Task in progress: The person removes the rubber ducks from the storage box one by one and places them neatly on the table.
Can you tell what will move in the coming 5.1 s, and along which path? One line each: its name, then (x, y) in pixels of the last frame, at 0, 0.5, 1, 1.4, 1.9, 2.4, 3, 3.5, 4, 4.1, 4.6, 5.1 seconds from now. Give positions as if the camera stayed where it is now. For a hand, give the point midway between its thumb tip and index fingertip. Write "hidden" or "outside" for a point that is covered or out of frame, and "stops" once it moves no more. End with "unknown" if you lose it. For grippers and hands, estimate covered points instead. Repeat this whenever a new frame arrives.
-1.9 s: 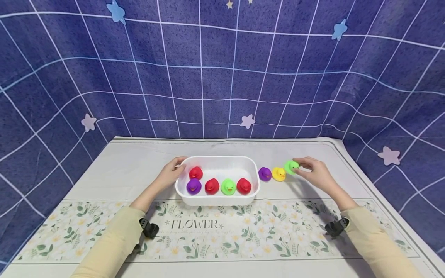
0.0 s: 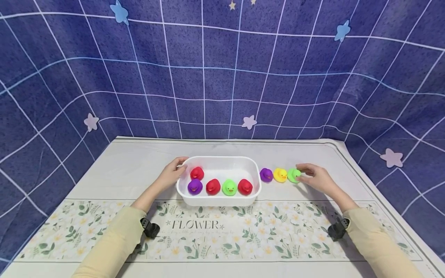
right hand: (292, 171) (289, 165) (272, 166) (260, 166) (245, 167) (232, 167) (217, 166) (206, 165) (194, 166) (193, 167) (187, 168) (189, 171)

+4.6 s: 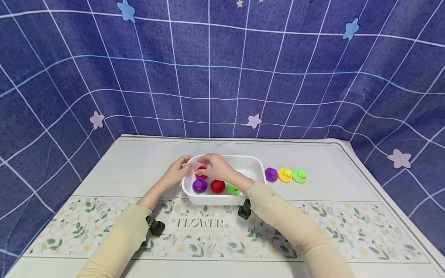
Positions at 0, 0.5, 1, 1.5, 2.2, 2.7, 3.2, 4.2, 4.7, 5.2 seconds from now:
red rubber duck: (201, 172) (201, 172) (202, 172) (203, 172) (207, 174) (206, 171) (209, 169) (222, 169) (231, 168) (239, 169)
right hand: (192, 167) (194, 169) (193, 172) (199, 172) (200, 173) (199, 170) (201, 167) (215, 166) (225, 165) (234, 167)

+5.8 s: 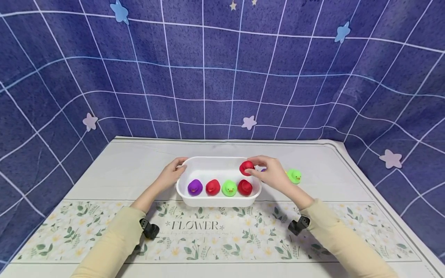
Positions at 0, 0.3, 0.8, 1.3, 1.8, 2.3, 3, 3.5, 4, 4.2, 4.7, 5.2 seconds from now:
red rubber duck: (247, 168) (254, 167) (261, 167) (269, 168) (278, 169) (287, 169) (300, 168) (306, 170) (308, 173) stops
right hand: (242, 166) (250, 165) (258, 165) (268, 165) (276, 166) (285, 167) (299, 166) (305, 168) (308, 171) stops

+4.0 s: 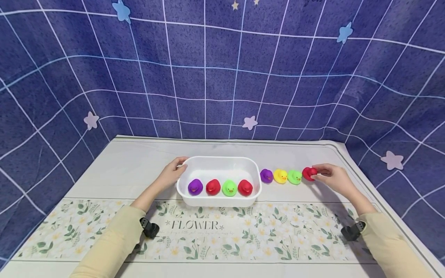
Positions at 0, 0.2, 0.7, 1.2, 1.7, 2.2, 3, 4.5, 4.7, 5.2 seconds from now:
right hand: (308, 172) (309, 173) (308, 175) (308, 173) (301, 171) (285, 169) (260, 170) (237, 187) stops

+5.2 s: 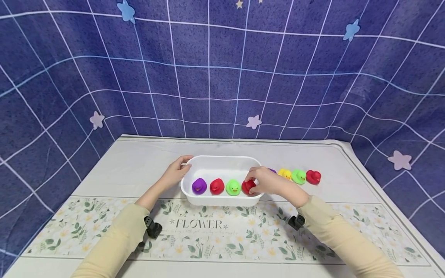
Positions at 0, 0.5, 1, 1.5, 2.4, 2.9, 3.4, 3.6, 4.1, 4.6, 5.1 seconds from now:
red rubber duck: (248, 187) (248, 183) (250, 179) (257, 175) (272, 178) (275, 183) (275, 189) (275, 190) stops
right hand: (243, 188) (240, 183) (245, 179) (253, 174) (269, 177) (272, 183) (272, 188) (272, 189) (271, 190) (271, 183) (258, 177)

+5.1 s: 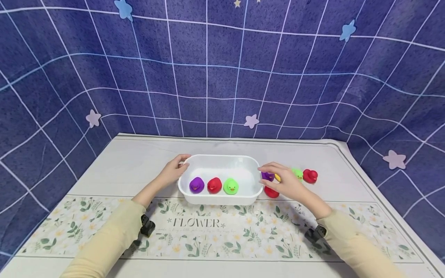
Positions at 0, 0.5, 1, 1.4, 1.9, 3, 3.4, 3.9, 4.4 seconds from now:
green rubber duck: (231, 186) (231, 186) (231, 186) (231, 186) (230, 186) (230, 186) (231, 184) (239, 179) (250, 175)
right hand: (255, 176) (239, 178) (230, 181) (224, 183) (223, 185) (225, 184) (225, 182) (234, 178) (246, 174)

